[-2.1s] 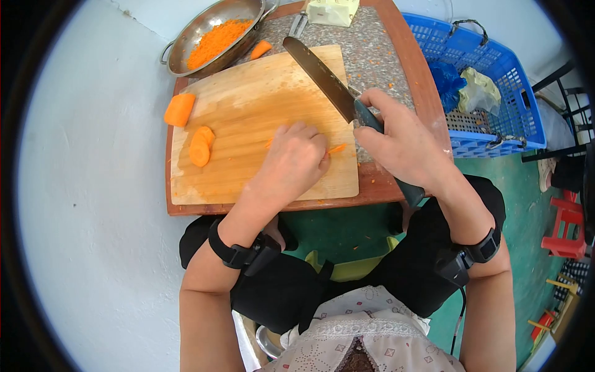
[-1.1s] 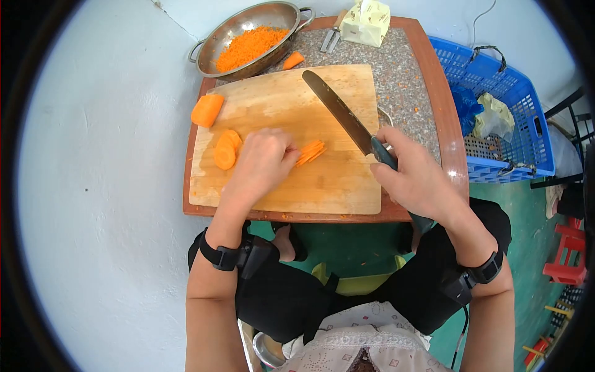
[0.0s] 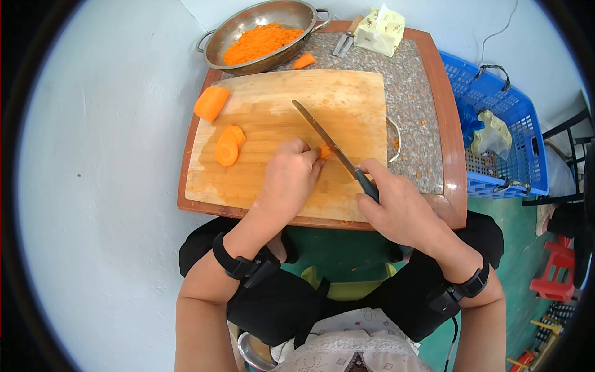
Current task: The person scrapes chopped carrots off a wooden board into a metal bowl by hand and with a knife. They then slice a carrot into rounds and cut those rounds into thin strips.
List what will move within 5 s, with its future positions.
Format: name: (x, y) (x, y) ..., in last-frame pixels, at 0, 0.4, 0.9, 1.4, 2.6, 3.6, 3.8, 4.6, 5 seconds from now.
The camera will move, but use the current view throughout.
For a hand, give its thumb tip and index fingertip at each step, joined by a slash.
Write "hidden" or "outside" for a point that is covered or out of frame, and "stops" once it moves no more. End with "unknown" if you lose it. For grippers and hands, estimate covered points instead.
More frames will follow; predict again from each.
kitchen knife with dark teal handle: (346, 163) (343, 160) (330, 165) (334, 150) (330, 165) (326, 164) (325, 160) (329, 165) (328, 170)
right hand: (364, 195)/(365, 176) (359, 192)/(366, 178) (345, 201)/(352, 182) (343, 174)/(348, 163) (346, 203)/(350, 180) (343, 201)/(348, 181) (339, 196)/(346, 179) (347, 205)/(351, 182) (345, 214)/(351, 187)

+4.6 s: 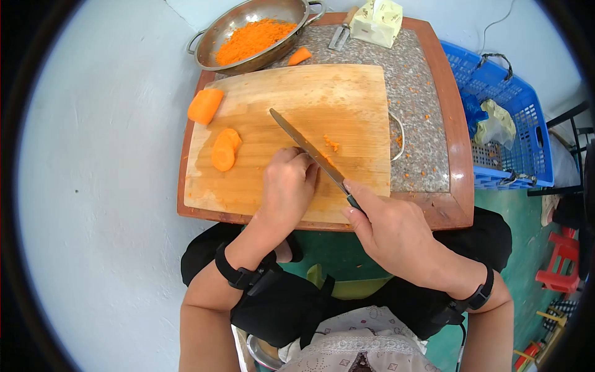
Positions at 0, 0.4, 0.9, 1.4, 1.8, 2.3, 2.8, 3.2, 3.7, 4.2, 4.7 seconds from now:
kitchen knife with dark teal handle: (329, 169) (328, 174) (327, 163) (332, 161) (329, 179) (326, 156) (328, 172) (319, 163) (331, 170) (324, 166) (333, 163)
right hand: (349, 212)/(353, 186) (348, 221)/(353, 191) (339, 191)/(353, 190) (348, 193)/(355, 187) (347, 218)/(356, 200) (337, 181)/(350, 177) (348, 211)/(355, 193) (336, 195)/(347, 187) (348, 205)/(361, 200) (336, 195)/(353, 194) (351, 192)/(366, 195)

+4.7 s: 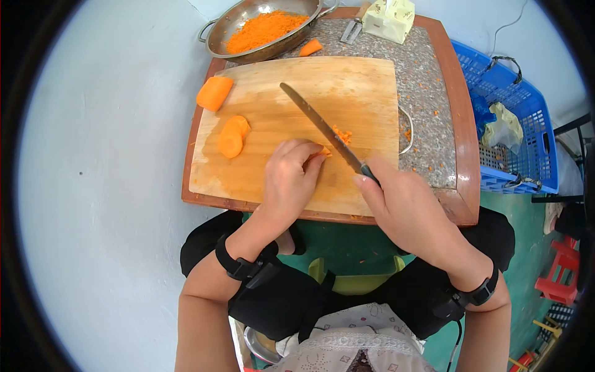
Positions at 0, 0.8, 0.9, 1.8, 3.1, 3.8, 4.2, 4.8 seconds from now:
kitchen knife with dark teal handle: (342, 151) (332, 169) (333, 169) (331, 164) (319, 155) (333, 155) (331, 158) (327, 166)
left hand: (318, 156)/(315, 150) (316, 162)/(318, 154) (316, 163)/(318, 154) (317, 161)/(316, 159) (313, 164)/(315, 158) (308, 164)/(301, 153) (307, 165)/(297, 152) (308, 160)/(304, 153)
right hand: (359, 180)/(374, 185) (350, 208)/(367, 203) (351, 208)/(368, 204) (347, 197)/(364, 199) (334, 182)/(347, 181) (353, 185)/(363, 178) (350, 187)/(362, 179) (348, 198)/(361, 193)

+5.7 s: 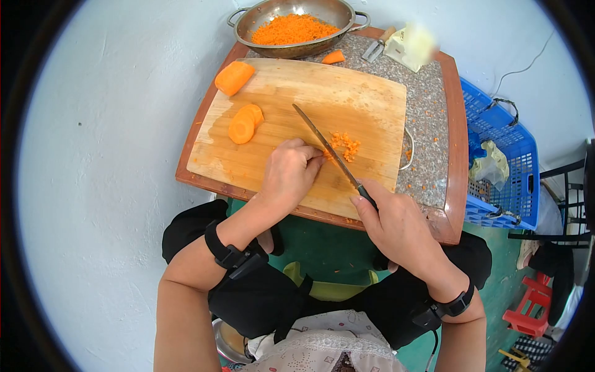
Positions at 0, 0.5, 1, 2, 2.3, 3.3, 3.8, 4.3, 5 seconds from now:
kitchen knife with dark teal handle: (342, 166) (339, 166) (338, 155) (351, 153) (343, 164) (338, 169) (335, 165) (337, 158) (334, 166)
bunch of thin carrot strips: (327, 154) (326, 155) (332, 151) (332, 157) (329, 158) (322, 162) (322, 168) (343, 151) (343, 151)
left hand: (321, 160)/(320, 154) (318, 163)/(317, 159) (321, 163)/(321, 157) (323, 162)/(319, 157) (320, 164)/(317, 158) (314, 166)/(312, 159) (316, 166)/(313, 162) (307, 162)/(306, 157) (313, 168)/(313, 162)
right hand: (357, 200)/(366, 196) (356, 205)/(364, 197) (346, 183)/(360, 185) (362, 176)/(371, 177) (359, 199)/(369, 197) (353, 193)/(357, 189) (354, 186)/(357, 191) (351, 176)/(356, 183) (348, 185)/(353, 185)

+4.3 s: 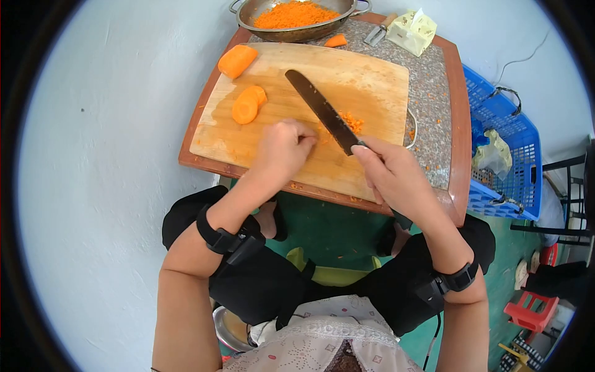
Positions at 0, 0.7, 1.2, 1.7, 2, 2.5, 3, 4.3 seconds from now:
kitchen knife with dark teal handle: (341, 133) (338, 141) (335, 142) (333, 142) (364, 117) (349, 123) (353, 134) (347, 142)
round carrot slice: (244, 112) (244, 112) (244, 112) (250, 103) (250, 100) (246, 87) (331, 146) hidden
left hand: (311, 140)/(310, 135) (317, 146)/(317, 141) (308, 139)/(309, 134) (257, 114)/(245, 92) (250, 112)/(242, 92) (243, 93)/(239, 84) (323, 170)/(337, 151) (326, 158)/(337, 146)
right hand: (356, 150)/(360, 159) (352, 159)/(357, 160) (348, 162)/(355, 161) (347, 163)/(356, 163) (376, 136)/(374, 139) (366, 152)/(366, 143) (376, 169)/(376, 154) (380, 179)/(382, 172)

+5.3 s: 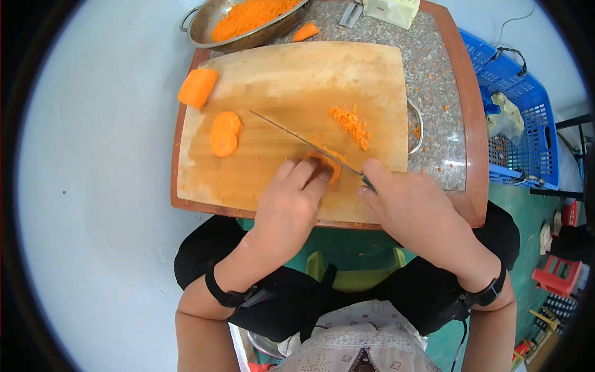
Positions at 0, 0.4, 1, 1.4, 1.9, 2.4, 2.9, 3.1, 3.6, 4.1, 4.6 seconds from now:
kitchen knife with dark teal handle: (336, 160) (343, 181) (341, 181) (324, 174) (343, 185) (326, 161) (336, 184) (315, 172) (338, 186) (314, 178) (334, 189)
left hand: (312, 193)/(326, 168) (312, 197)/(325, 175) (313, 196)/(324, 175) (309, 199)/(318, 176) (311, 199)/(322, 177) (312, 198)/(322, 176) (313, 205)/(322, 181) (311, 202)/(322, 180) (311, 206)/(319, 184) stops
right hand: (375, 196)/(380, 187) (391, 218)/(393, 213) (393, 218)/(394, 213) (371, 206)/(373, 200) (391, 222)/(396, 218) (367, 194)/(370, 186) (385, 221)/(386, 215) (356, 205)/(361, 198) (380, 225)/(383, 208) (359, 214)/(362, 202) (379, 228)/(384, 221)

